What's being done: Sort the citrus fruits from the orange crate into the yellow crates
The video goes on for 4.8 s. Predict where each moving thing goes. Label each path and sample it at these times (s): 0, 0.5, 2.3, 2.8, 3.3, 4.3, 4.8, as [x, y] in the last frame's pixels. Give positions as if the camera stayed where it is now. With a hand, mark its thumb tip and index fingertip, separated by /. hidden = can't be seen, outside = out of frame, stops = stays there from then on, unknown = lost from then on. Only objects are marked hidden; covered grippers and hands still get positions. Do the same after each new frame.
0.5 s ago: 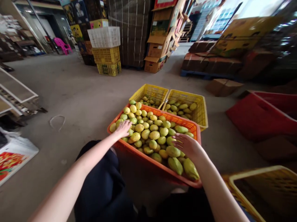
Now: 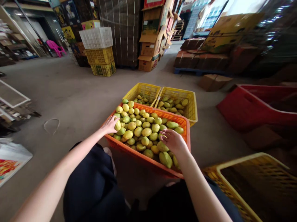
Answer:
large pear-shaped citrus fruit: [117, 125] hidden [160, 128] [160, 127] [160, 127] [159, 129] [157, 130]
small yellow-green citrus fruit: hidden hidden [147, 122] [156, 128] [148, 122] [146, 125] [144, 124]
left hand: [116, 131]/[120, 120] [156, 145]/[160, 132] [144, 113]/[151, 118] [162, 129]/[160, 129] [148, 115]/[152, 116] [144, 119]/[146, 118] [143, 118]/[146, 118]

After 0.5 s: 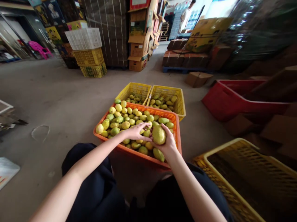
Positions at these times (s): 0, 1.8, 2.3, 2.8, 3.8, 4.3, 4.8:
small yellow-green citrus fruit: hidden [139, 120] [148, 125] [140, 120] [139, 123] [137, 123] [137, 119]
left hand: [150, 142]/[152, 129] [135, 112]/[143, 116] [153, 126]/[152, 126] [140, 113]/[143, 114] [136, 117]/[139, 117] [135, 117]/[139, 117] [138, 111]/[138, 113]

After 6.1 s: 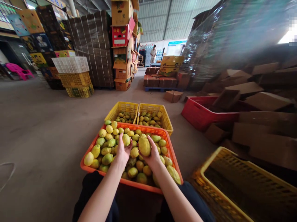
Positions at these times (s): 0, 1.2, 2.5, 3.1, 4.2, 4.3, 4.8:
large pear-shaped citrus fruit: [144, 146] [146, 149] [145, 137] [148, 137] [143, 141] stops
small yellow-green citrus fruit: [126, 140] [129, 142] [127, 132] [131, 135] [134, 137] stops
left hand: [123, 133]/[126, 134] [126, 135]/[127, 136] [131, 133]/[124, 126] [137, 140]/[129, 128] [133, 138]/[130, 133] [133, 138]/[131, 134] [133, 135]/[133, 134]
right hand: [146, 136]/[144, 138] [148, 139]/[146, 141] [146, 136]/[147, 134] [140, 141]/[152, 135] [145, 139]/[145, 138] stops

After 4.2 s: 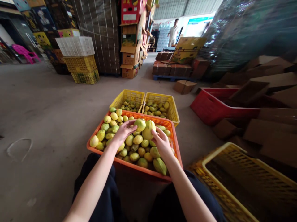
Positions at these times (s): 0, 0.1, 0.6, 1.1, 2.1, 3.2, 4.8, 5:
large pear-shaped citrus fruit: [148, 130] [149, 130] [151, 130] [150, 137] [151, 134] [163, 135] [159, 109] hidden
small yellow-green citrus fruit: [140, 125] [140, 125] [141, 125] [140, 130] [133, 127] hidden hidden hidden
left hand: [138, 126]/[136, 121] [139, 126]/[136, 122] [139, 123]/[138, 122] [143, 126]/[141, 126] [131, 119]/[137, 123] [150, 159]/[146, 158] unknown
right hand: [151, 128]/[150, 127] [150, 128]/[150, 128] [149, 128]/[150, 128] [148, 127]/[147, 129] [150, 127]/[153, 122] [166, 127]/[160, 127] [162, 119]/[157, 118] [159, 131]/[156, 127]

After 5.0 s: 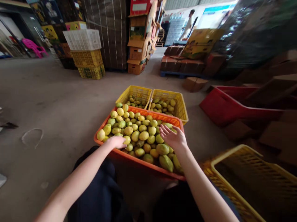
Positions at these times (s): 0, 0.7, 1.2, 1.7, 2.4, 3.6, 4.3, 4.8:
round yellow citrus fruit: [125, 107] [125, 107] [130, 110] [176, 129] [187, 128] [185, 131] [178, 131] [170, 130]
oval yellow citrus fruit: hidden hidden hidden hidden hidden [156, 114] [154, 123] [155, 128]
left hand: [127, 146]/[127, 145] [129, 115]/[132, 116] [133, 122]/[135, 117] [157, 114]/[156, 117] [147, 128]/[148, 123] [152, 115]/[151, 120] [162, 123]/[158, 123] [147, 118]/[159, 123]
right hand: [169, 127]/[164, 124] [184, 125]/[184, 123] [184, 124]/[185, 122] [175, 119]/[170, 119] [188, 121]/[184, 119] [186, 123]/[183, 122] unknown

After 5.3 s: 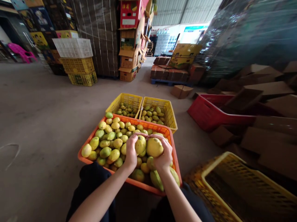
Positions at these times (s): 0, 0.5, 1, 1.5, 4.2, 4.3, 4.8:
round yellow citrus fruit: [155, 147] [149, 145] [150, 145] [152, 144] [147, 146] stops
oval yellow citrus fruit: [140, 145] [136, 141] [131, 137] [132, 135] [121, 135] stops
left hand: [136, 134]/[144, 139] [130, 135]/[139, 133] [130, 130]/[131, 130] [128, 128]/[134, 126] [117, 130]/[120, 126] [115, 129]/[118, 126] [114, 129]/[117, 129]
right hand: [161, 139]/[152, 138] [151, 138]/[151, 138] [149, 135]/[151, 137] [153, 136]/[153, 137] [148, 142]/[145, 138] [148, 142]/[146, 139] [149, 142]/[147, 140]

